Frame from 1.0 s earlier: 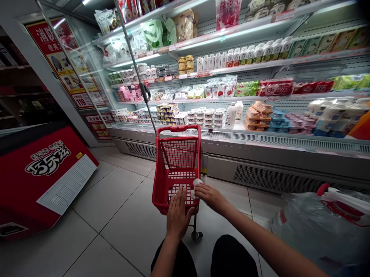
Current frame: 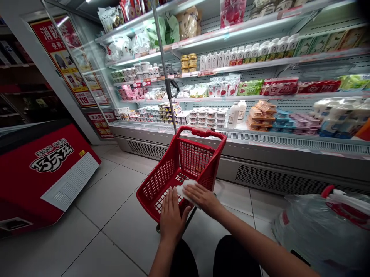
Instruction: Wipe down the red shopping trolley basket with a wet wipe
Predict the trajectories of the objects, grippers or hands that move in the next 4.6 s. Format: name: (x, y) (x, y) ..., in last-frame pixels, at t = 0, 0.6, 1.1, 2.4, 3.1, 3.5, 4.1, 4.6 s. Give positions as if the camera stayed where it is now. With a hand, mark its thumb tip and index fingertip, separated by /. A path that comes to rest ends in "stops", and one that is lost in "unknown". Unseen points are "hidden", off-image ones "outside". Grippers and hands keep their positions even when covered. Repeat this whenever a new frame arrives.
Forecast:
small red shopping trolley: (182, 177) (183, 179) (181, 179) (179, 181) (176, 183) (174, 182) (175, 181) (172, 179)
white wet wipe: (186, 188) (187, 187) (213, 159) (216, 165) (215, 170) (217, 172) (205, 168) (204, 171)
left hand: (188, 206)/(175, 188) (190, 205)/(180, 187) (183, 204)/(181, 188) (199, 192)/(197, 177) (188, 195)/(189, 182) (183, 191)/(184, 178) (196, 199)/(195, 181) (188, 200)/(190, 183)
right hand: (194, 198)/(183, 191) (194, 200)/(183, 194) (220, 172)/(209, 163) (226, 179)/(213, 168) (225, 180)/(211, 174) (231, 181)/(218, 175) (222, 170)/(208, 165) (223, 182)/(207, 175)

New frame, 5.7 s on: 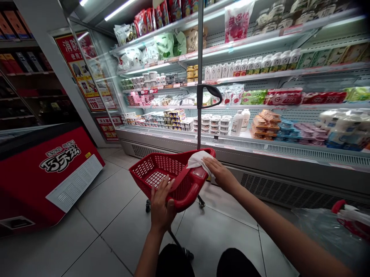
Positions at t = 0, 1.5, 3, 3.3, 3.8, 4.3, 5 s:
small red shopping trolley: (172, 178) (176, 177) (174, 177) (174, 176) (178, 173) (182, 175) (190, 176)
white wet wipe: (199, 161) (204, 173) (206, 176) (202, 190) (203, 184) (185, 180) (186, 177)
left hand: (173, 199)/(175, 180) (191, 192)/(184, 172) (183, 192)/(182, 174) (188, 188)/(183, 173) (190, 188)/(185, 172) (169, 185)/(174, 169) (177, 185)/(174, 171)
right hand: (216, 172)/(201, 160) (217, 187)/(204, 176) (214, 186)/(207, 175) (215, 201)/(205, 189) (212, 185)/(206, 182) (197, 191)/(188, 180) (200, 191)/(189, 177)

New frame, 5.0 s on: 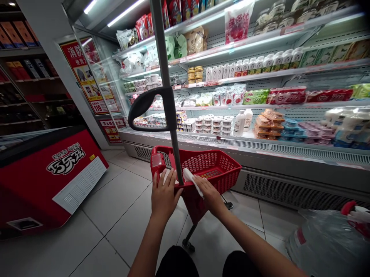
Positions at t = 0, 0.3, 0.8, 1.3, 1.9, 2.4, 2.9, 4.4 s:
small red shopping trolley: (194, 177) (196, 179) (195, 182) (194, 178) (193, 177) (191, 177) (189, 177) (182, 176)
white wet wipe: (190, 178) (205, 179) (197, 182) (185, 191) (195, 182) (225, 180) (190, 184) (201, 192)
left hand: (181, 186)/(178, 172) (174, 185)/(171, 172) (172, 184)/(161, 169) (181, 191)/(183, 175) (182, 192)/(186, 178) (180, 191)/(184, 178) (177, 193)/(181, 177) (191, 200)/(193, 182)
right hand: (204, 192)/(193, 178) (214, 191)/(203, 175) (210, 194)/(200, 180) (191, 195)/(181, 181) (206, 195)/(196, 179) (236, 189)/(226, 178) (201, 196)/(191, 183) (216, 209)/(201, 190)

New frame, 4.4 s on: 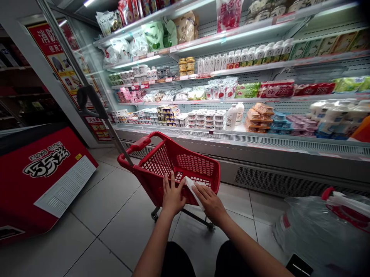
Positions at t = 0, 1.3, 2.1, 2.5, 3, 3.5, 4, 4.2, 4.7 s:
small red shopping trolley: (173, 172) (168, 172) (168, 175) (168, 177) (166, 174) (161, 179) (164, 179) (168, 178) (181, 173)
white wet wipe: (193, 188) (196, 198) (195, 195) (197, 179) (184, 199) (175, 178) (164, 204) (167, 196) (185, 184)
left hand: (183, 197)/(185, 178) (183, 193)/(177, 181) (168, 198)/(170, 185) (163, 199)/(168, 186) (175, 195)/(166, 183) (170, 210)/(157, 193) (160, 210)/(152, 193) (159, 208)/(153, 191) (179, 210)/(177, 189)
right hand: (208, 203)/(193, 186) (214, 218)/(195, 205) (212, 206)/(198, 201) (208, 185)/(197, 180) (198, 212)/(182, 203) (185, 183)/(173, 180) (170, 217)/(160, 214) (180, 204)/(168, 201) (192, 193)/(182, 190)

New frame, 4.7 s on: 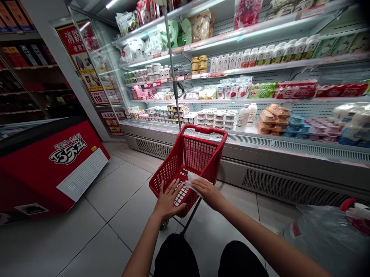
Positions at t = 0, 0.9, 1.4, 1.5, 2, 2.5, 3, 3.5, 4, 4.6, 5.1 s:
small red shopping trolley: (190, 169) (200, 173) (201, 171) (201, 172) (200, 170) (199, 170) (201, 169) (201, 167) (199, 164) (197, 167) (198, 169)
white wet wipe: (193, 180) (214, 173) (217, 172) (212, 175) (214, 172) (215, 169) (200, 184) (215, 167) (211, 174) (209, 186) (216, 170)
left hand: (186, 204)/(185, 184) (189, 206)/(191, 188) (191, 203)/(195, 192) (191, 204)/(194, 191) (193, 202)/(193, 187) (193, 202)/(189, 185) (196, 205)/(190, 184) (199, 203)/(195, 183) (207, 205)/(207, 185) (209, 214)/(212, 193) (194, 204)/(198, 186)
right hand: (200, 189)/(189, 185) (228, 183)/(216, 177) (227, 184)/(215, 175) (225, 186)/(213, 179) (223, 184)/(211, 175) (226, 180)/(214, 172) (213, 196)/(202, 189) (218, 180)/(214, 167) (212, 187)/(213, 176) (212, 204)/(212, 188) (219, 178)/(218, 170)

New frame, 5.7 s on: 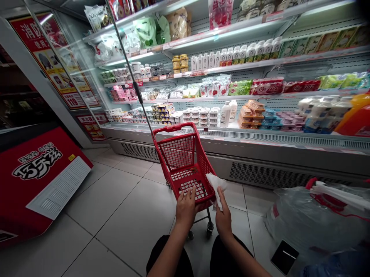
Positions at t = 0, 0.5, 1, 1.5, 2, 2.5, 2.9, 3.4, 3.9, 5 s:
small red shopping trolley: (185, 168) (182, 165) (175, 167) (169, 170) (168, 171) (171, 172) (174, 173) (177, 170) stops
white wet wipe: (216, 184) (218, 174) (199, 194) (201, 186) (207, 183) (188, 176) (211, 170) (183, 172) (203, 168) (199, 174)
left hand: (198, 204)/(195, 186) (196, 199)/(199, 184) (197, 203)/(198, 184) (182, 196)/(181, 177) (176, 190)/(180, 174) (178, 190)/(179, 172) (165, 184)/(169, 169) (174, 184)/(178, 170) (176, 185)/(177, 166) (179, 189)/(183, 172)
right hand: (216, 200)/(219, 187) (217, 184)/(217, 174) (202, 210)/(200, 196) (207, 208)/(196, 185) (217, 200)/(204, 186) (194, 194)/(183, 178) (219, 190)/(207, 172) (187, 187)/(177, 171) (205, 180)/(196, 166) (203, 178)/(195, 171)

